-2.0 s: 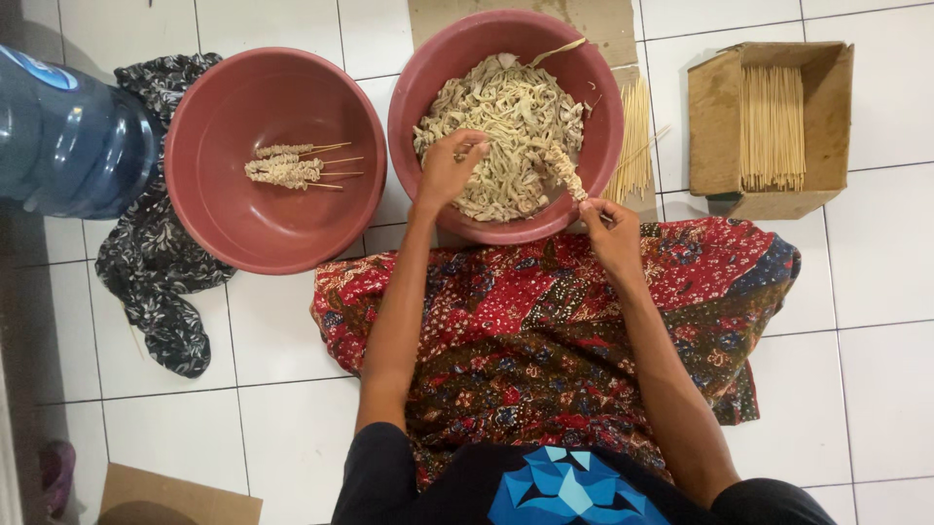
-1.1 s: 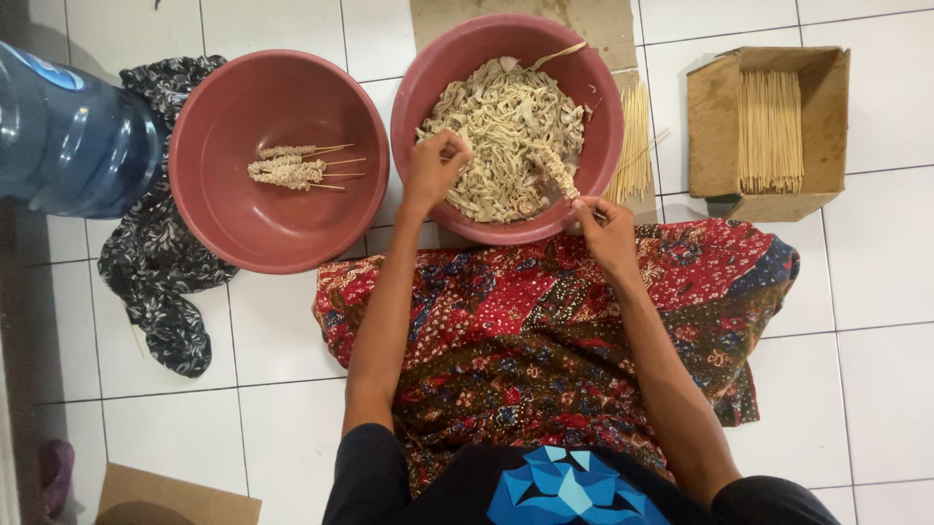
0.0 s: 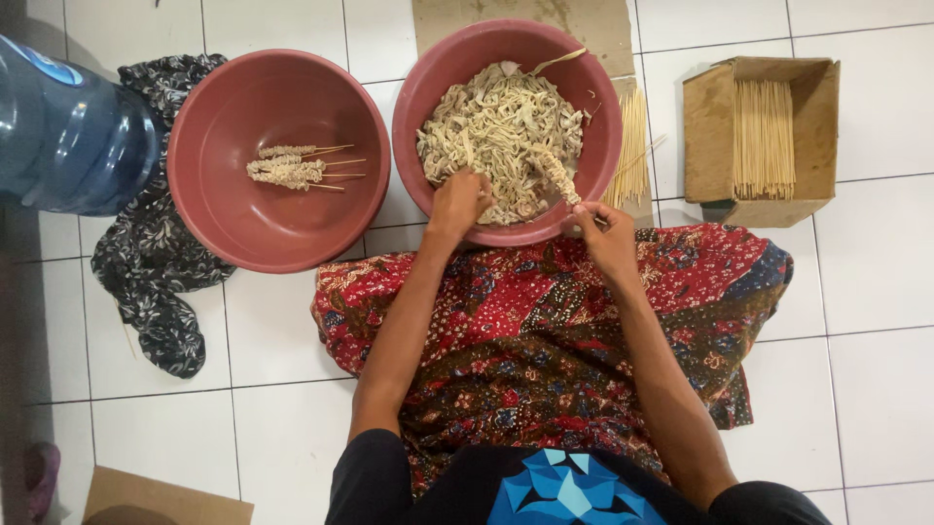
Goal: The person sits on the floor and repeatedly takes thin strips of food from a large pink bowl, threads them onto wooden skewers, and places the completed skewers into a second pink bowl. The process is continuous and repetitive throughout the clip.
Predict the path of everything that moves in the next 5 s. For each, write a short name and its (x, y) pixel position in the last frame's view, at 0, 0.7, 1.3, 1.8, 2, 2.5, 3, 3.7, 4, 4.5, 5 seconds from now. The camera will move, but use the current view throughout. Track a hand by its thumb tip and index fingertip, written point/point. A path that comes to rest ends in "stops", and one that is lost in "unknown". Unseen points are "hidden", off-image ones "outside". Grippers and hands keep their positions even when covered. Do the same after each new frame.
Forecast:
wooden skewer loaded with food strips: (559, 178) (562, 157) (559, 160) (558, 158) (553, 158) (553, 158) (525, 134) (557, 114) (571, 103) (532, 118) (523, 112)
thin pale food strip: hidden hidden hidden hidden hidden (515, 177) (511, 165) (505, 146) (507, 142) (528, 163) (524, 154)
left hand: (484, 201)/(481, 196) (530, 198)/(536, 193) (509, 170)/(513, 166) (497, 174)/(499, 168) (505, 207)/(517, 199) (520, 186)/(519, 184) (501, 165)/(506, 163) (457, 138)/(468, 146) (457, 135)/(463, 150) (521, 168)/(527, 156) (522, 168)/(523, 150)
right hand: (577, 210)/(569, 212) (572, 192)/(568, 193) (569, 193)/(565, 197) (568, 190)/(565, 191) (563, 189)/(561, 192) (565, 188)/(562, 191) (514, 169)/(525, 169) (554, 150)/(561, 150) (567, 144)/(575, 146) (533, 160)/(541, 161) (528, 155)/(537, 155)

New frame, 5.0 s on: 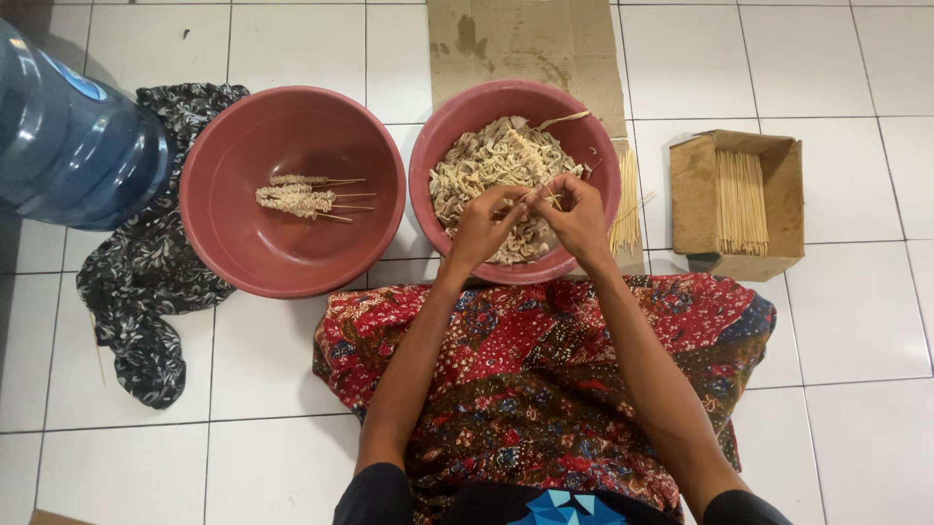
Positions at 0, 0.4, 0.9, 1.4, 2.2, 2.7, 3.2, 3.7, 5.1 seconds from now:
wooden skewer loaded with food strips: (531, 160) (541, 151) (548, 149) (570, 148) (570, 146) (570, 151) (547, 204) (527, 212) (533, 214)
thin pale food strip: (530, 197) (530, 198) (528, 196) (529, 193) (524, 191) (526, 194) (497, 185) (502, 187) (514, 192)
left hand: (527, 210)/(528, 194) (524, 205)/(530, 200) (526, 208)/(525, 199) (529, 207)/(525, 193) (519, 200)/(519, 183) (521, 201)/(527, 196) (489, 184)/(491, 173) (492, 184)/(495, 177) (510, 198)/(512, 188)
right hand: (534, 198)/(541, 199) (537, 193)/(547, 192) (534, 194)/(547, 196) (536, 196)/(544, 200) (537, 196)/(540, 199) (536, 199)/(542, 202) (564, 238)/(556, 242) (547, 245)/(541, 247) (553, 246)/(542, 248)

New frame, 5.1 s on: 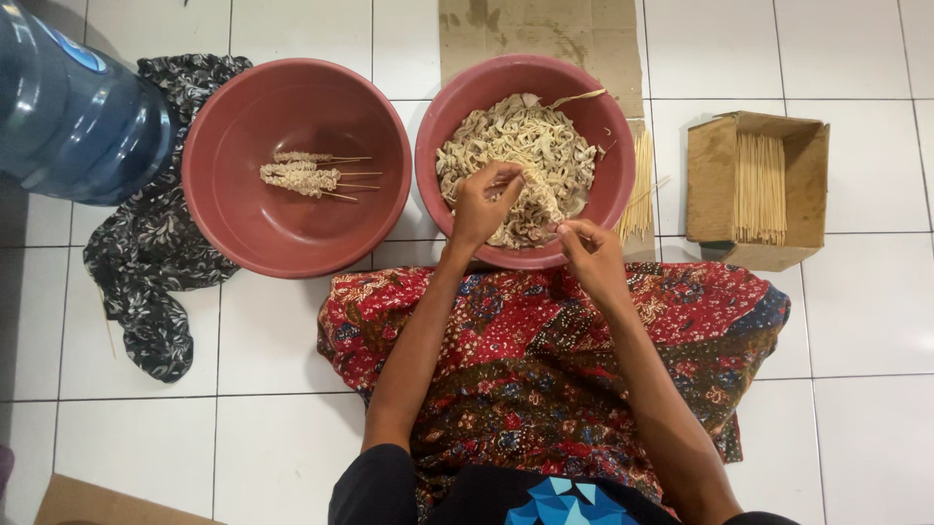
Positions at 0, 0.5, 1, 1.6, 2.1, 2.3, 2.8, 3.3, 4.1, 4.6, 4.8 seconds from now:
left hand: (520, 180)/(521, 169) (518, 182)/(520, 175) (499, 175)/(493, 145) (522, 177)/(527, 171) (535, 194)/(540, 180) (538, 195)/(544, 187) (534, 192)/(538, 180) (540, 202)/(540, 191) (523, 188)/(523, 176) (520, 185)/(521, 173) (520, 186)/(517, 168)
right hand: (562, 231)/(551, 233) (566, 237)/(556, 239) (577, 233)/(568, 233) (549, 233)/(539, 238) (549, 234)/(538, 235) (550, 231)/(539, 235) (546, 231)/(538, 241) stops

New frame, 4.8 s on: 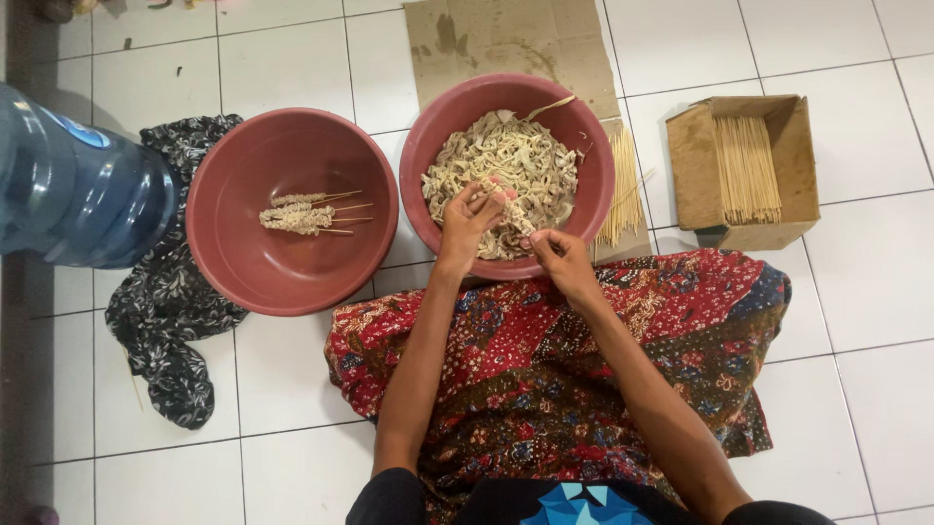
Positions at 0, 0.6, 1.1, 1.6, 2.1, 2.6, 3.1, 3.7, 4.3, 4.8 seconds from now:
wooden skewer loaded with food strips: (512, 211) (514, 211) (513, 213) (505, 209) (514, 208) (519, 215) (520, 203) (521, 208) (293, 179) (295, 235)
left hand: (500, 197)/(497, 180) (501, 193)/(495, 173) (494, 189)/(495, 176) (479, 182)/(485, 175) (498, 193)/(503, 185) (517, 207)/(520, 200) (521, 211)/(525, 204) (515, 202)/(507, 188) (500, 220)/(497, 204) (506, 213)/(504, 198)
right hand: (534, 240)/(526, 252) (534, 238)/(524, 250) (532, 238)/(521, 248) (531, 238)/(524, 248) (536, 235)/(527, 241) (533, 236)/(526, 240) (536, 234)/(528, 241) (546, 229)/(538, 233) (369, 176)/(373, 158) (631, 194)/(637, 196)

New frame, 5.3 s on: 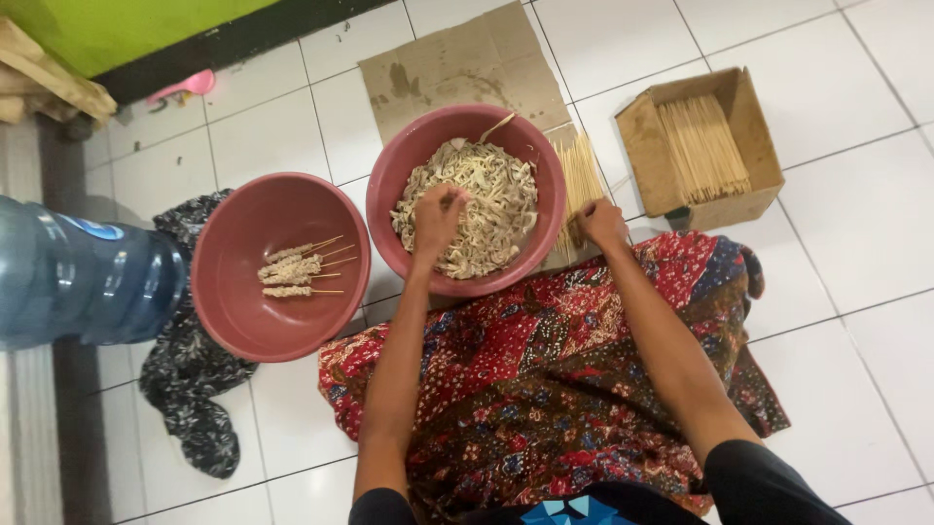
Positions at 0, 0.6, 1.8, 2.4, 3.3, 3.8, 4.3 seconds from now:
thin wooden skewer: hidden hidden hidden hidden (482, 146) (461, 130) (467, 128)
wide pale food strip: hidden hidden (485, 157) (448, 159) (453, 179) stops
left hand: (466, 196)/(465, 200) (463, 204)/(464, 201) (488, 154)/(488, 155) (432, 155)/(438, 148) (435, 180)/(445, 181) (431, 190)/(437, 194) (432, 191)/(441, 194)
right hand: (578, 214)/(583, 216) (572, 205)/(578, 204) (555, 216)/(555, 213) (552, 222)/(559, 219) (464, 178)/(475, 178) (467, 181)/(487, 187) (480, 179)/(496, 184)

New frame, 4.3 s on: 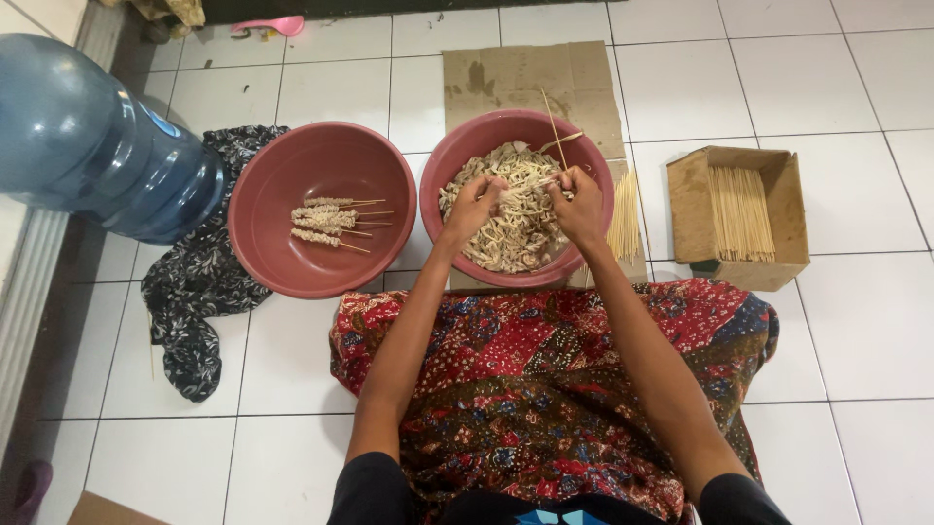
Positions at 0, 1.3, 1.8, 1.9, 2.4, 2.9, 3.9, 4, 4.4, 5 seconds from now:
thin wooden skewer: (556, 134) (517, 152) (513, 144) (508, 144) (524, 137) (507, 151) (606, 183) (613, 186) (598, 162) (617, 156)
wide pale food strip: (525, 185) (522, 202) (515, 206) (514, 206) (513, 207) (509, 200) (474, 192) stops
left hand: (504, 185)/(509, 190) (512, 206)/(515, 206) (508, 219)/(511, 209) (516, 219)/(518, 208) (508, 204)/(515, 204) (501, 200)/(507, 199) (460, 187)/(464, 187) stops
right hand: (552, 184)/(568, 192) (530, 202)/(541, 202) (525, 198)/(541, 202) (521, 197)/(536, 202) (520, 184)/(533, 188) (511, 198)/(529, 207) (579, 207)/(584, 210) (585, 206)/(593, 211) (577, 195)/(584, 200) (603, 159)/(607, 163)

